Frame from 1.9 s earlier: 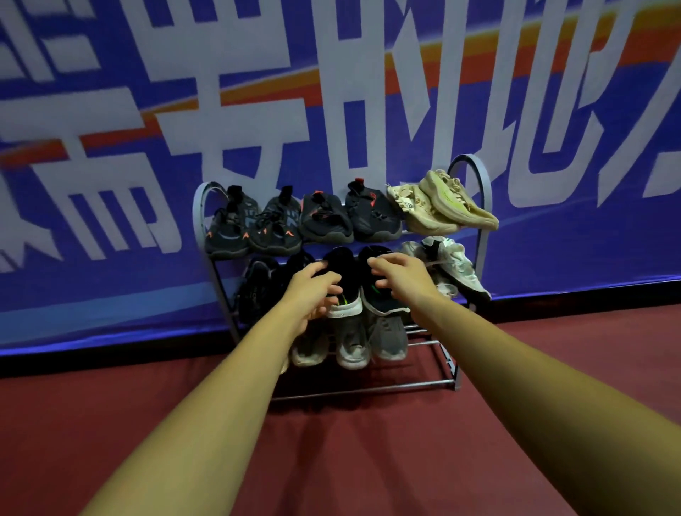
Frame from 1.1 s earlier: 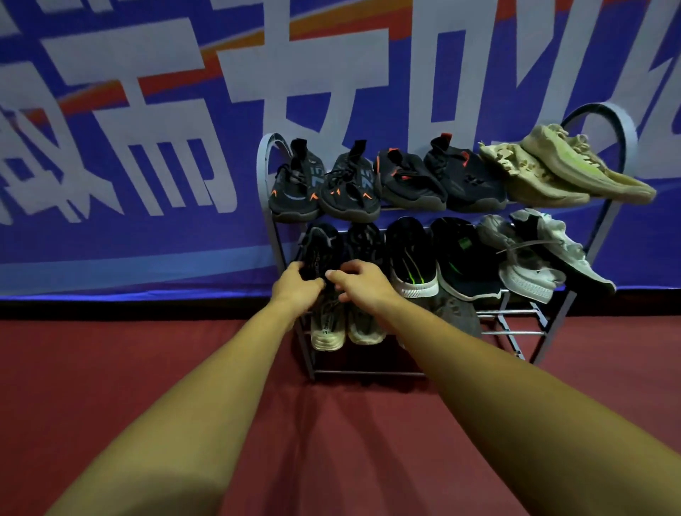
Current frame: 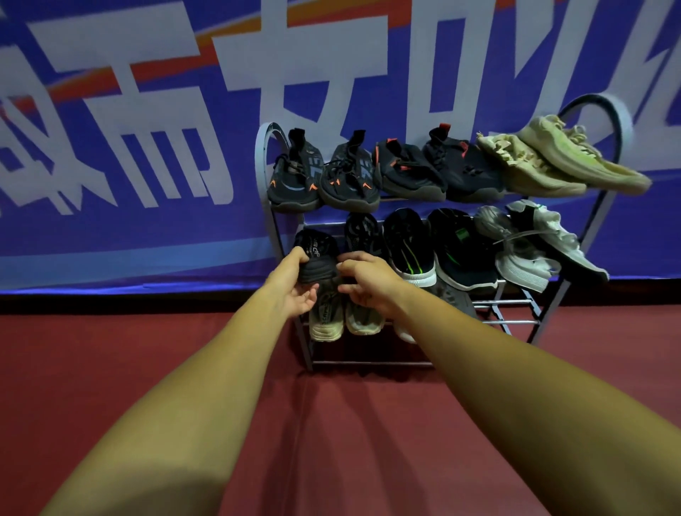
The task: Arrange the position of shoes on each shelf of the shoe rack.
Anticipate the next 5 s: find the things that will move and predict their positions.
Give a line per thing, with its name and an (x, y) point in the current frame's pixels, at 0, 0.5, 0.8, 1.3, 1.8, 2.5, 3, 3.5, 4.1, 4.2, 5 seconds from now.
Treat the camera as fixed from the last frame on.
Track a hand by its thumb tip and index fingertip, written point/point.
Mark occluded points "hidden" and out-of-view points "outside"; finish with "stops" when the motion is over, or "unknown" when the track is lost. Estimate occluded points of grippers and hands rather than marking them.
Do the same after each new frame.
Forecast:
black mesh sneaker with grey stripes: (317, 256) (351, 257) (381, 253) (394, 259) (407, 244) (373, 243) (362, 251) (348, 244) (328, 248) (324, 247) (314, 244)
left hand: (315, 260)/(316, 269) (327, 267)/(331, 272) (350, 272)/(350, 279) (357, 273)/(370, 266) (363, 242)/(355, 251) (367, 245)/(329, 250) (350, 247)/(325, 247) (354, 267)/(340, 261) (328, 277)/(321, 264) (325, 273)/(315, 264) (311, 270)/(306, 267)
right hand: (340, 268)/(335, 261) (365, 250)/(362, 260) (389, 242)/(390, 258) (423, 247)/(426, 261) (408, 238)/(410, 250) (393, 256)/(391, 260) (416, 267)/(416, 271) (374, 257)/(377, 258) (349, 271)/(357, 261) (345, 268)/(353, 261) (324, 268)/(334, 263)

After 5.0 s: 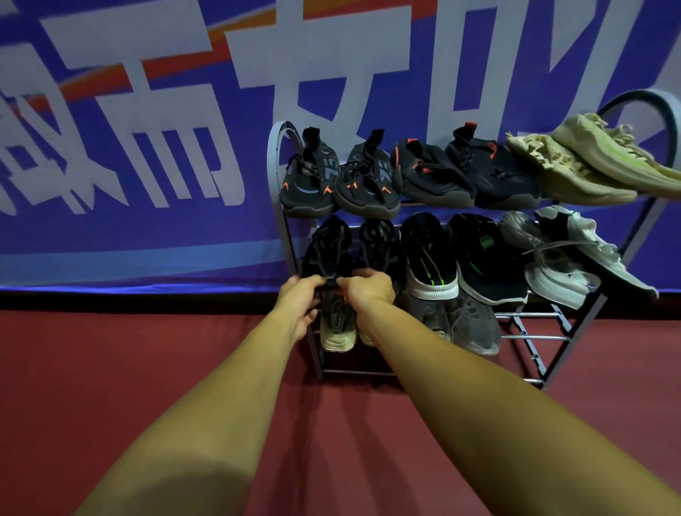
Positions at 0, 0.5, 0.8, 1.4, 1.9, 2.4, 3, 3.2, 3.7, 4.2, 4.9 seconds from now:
black mesh sneaker with grey stripes: (328, 251) (330, 249) (346, 264) stops
black sneaker with white sole and green accents: (430, 255) (430, 255) (430, 255) (430, 255) (441, 255) (447, 251) (459, 265) (457, 265) (438, 260) (416, 251) (391, 258)
left hand: (324, 278)/(319, 275) (333, 277)/(322, 278) (337, 280)/(332, 285) (419, 289)/(416, 286) (431, 275)/(423, 277) (432, 260)/(420, 259) (398, 279)/(410, 258) (403, 257)/(412, 259) (371, 259)/(369, 265) (398, 242)/(377, 257) (385, 248)/(359, 258)
right hand: (338, 276)/(349, 271) (340, 300)/(342, 278) (371, 314)/(366, 290) (448, 313)/(452, 288) (445, 294)/(443, 288) (459, 282)/(453, 255) (453, 259)/(455, 273) (439, 267)/(447, 273) (468, 252)/(461, 271) (444, 267)/(449, 272) (458, 276)/(461, 279)

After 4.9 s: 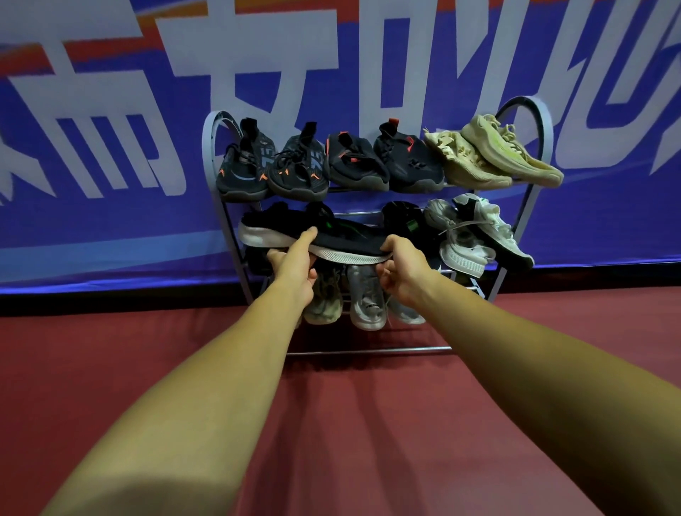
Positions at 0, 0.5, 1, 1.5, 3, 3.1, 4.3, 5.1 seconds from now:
black sneaker with white sole and green accents: (317, 235) (337, 241) (365, 237) (375, 235) (363, 228) (364, 230) (388, 241) (403, 236)
left hand: (316, 229)/(295, 241) (325, 244)/(316, 243) (361, 245)/(354, 246) (358, 257)/(351, 253) (347, 246)/(338, 243) (348, 246)/(340, 241) (393, 272)/(371, 256) (449, 260)/(453, 259)
right hand: (380, 252)/(382, 254) (376, 253)/(378, 258) (386, 262)/(388, 258) (385, 248)/(389, 253) (359, 253)/(369, 256) (359, 254)/(371, 256) (427, 277)/(432, 279) (469, 253)/(469, 270)

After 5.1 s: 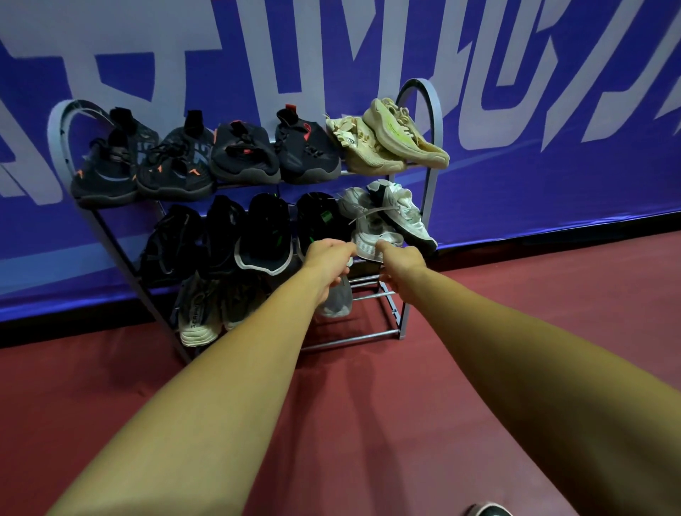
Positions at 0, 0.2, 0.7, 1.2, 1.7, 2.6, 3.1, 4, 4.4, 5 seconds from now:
white sneaker: (369, 225) (367, 225) (351, 223) (318, 219) (347, 234) (314, 224) (307, 225) (343, 236) (353, 218) (367, 218)
left hand: (355, 251)/(359, 249) (352, 253)/(357, 252) (343, 234)/(341, 243) (306, 233)/(309, 236) (304, 229)/(317, 239) (278, 206)/(267, 227) (286, 209)/(263, 229) (353, 244)/(331, 236) (359, 237)/(351, 233) (364, 252)/(363, 239)
right hand: (378, 241)/(382, 258) (377, 240)/(381, 255) (362, 251)/(364, 255) (362, 226)/(354, 251) (365, 228)/(361, 239) (363, 237)/(361, 240) (377, 230)/(377, 234) (366, 274)/(369, 268) (367, 241)/(383, 240) (400, 254)/(397, 262)

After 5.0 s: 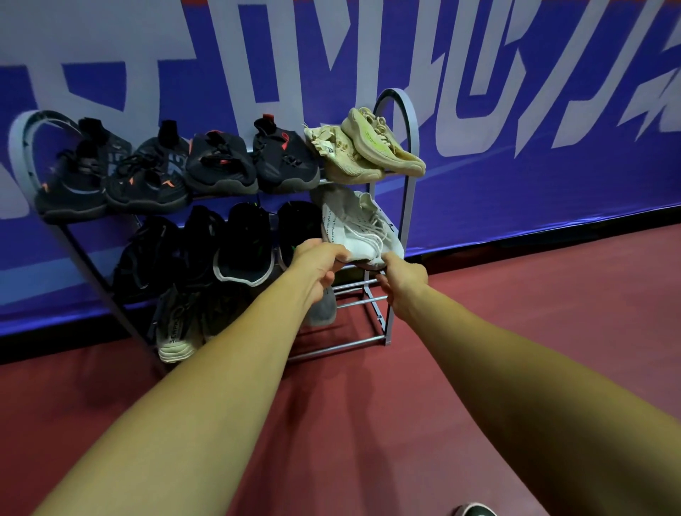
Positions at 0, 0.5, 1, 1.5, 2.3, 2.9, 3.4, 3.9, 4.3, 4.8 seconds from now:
beige sneaker with cream sole: (179, 325) (179, 325) (179, 325) (179, 325) (179, 325) (179, 325) (179, 325) (179, 325) (179, 325) (167, 318)
left hand: (345, 261)/(344, 248) (347, 265)/(342, 254) (347, 265)/(341, 256) (316, 253)/(317, 262) (304, 272)/(300, 267) (306, 268)/(298, 273) (285, 290)/(280, 288) (217, 313)/(214, 316) (194, 317)/(188, 318) (184, 341)/(178, 341)
right hand: (382, 261)/(379, 270) (391, 265)/(385, 264) (391, 256)/(388, 264) (355, 258)/(356, 261) (354, 259)/(356, 260) (346, 255)/(344, 269) (303, 286)/(316, 301) (245, 316)/(263, 331) (209, 327)/(225, 334) (175, 352)/(184, 362)

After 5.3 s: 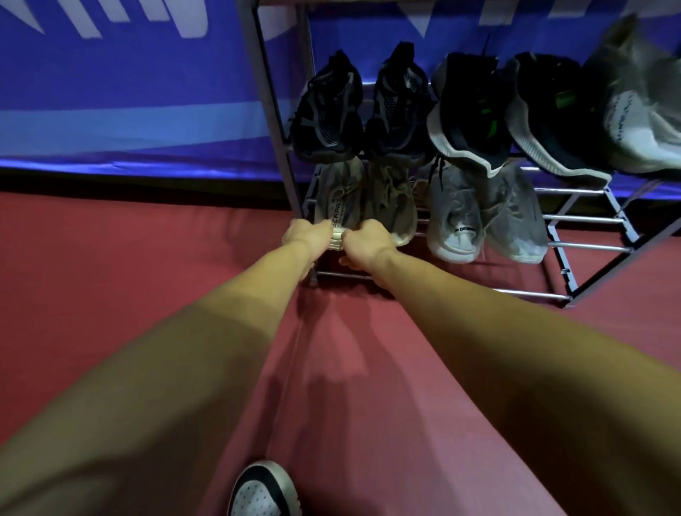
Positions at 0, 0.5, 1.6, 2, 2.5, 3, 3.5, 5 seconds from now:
beige sneaker with cream sole: (339, 202) (334, 208) (394, 204) (382, 208) (373, 218) (373, 219) (356, 203) (334, 203)
left hand: (329, 219)/(315, 231) (319, 233)/(327, 232) (341, 188)/(320, 214) (356, 204)/(335, 230) (368, 221)/(360, 221) (354, 215)/(348, 213) (343, 223)/(340, 219) (330, 230)/(323, 216)
right hand: (342, 234)/(341, 244) (353, 256)/(354, 235) (448, 189)/(444, 196) (448, 197)/(428, 212) (427, 216)/(415, 229) (413, 237)/(427, 241) (382, 220)/(374, 218) (341, 231)/(362, 236)

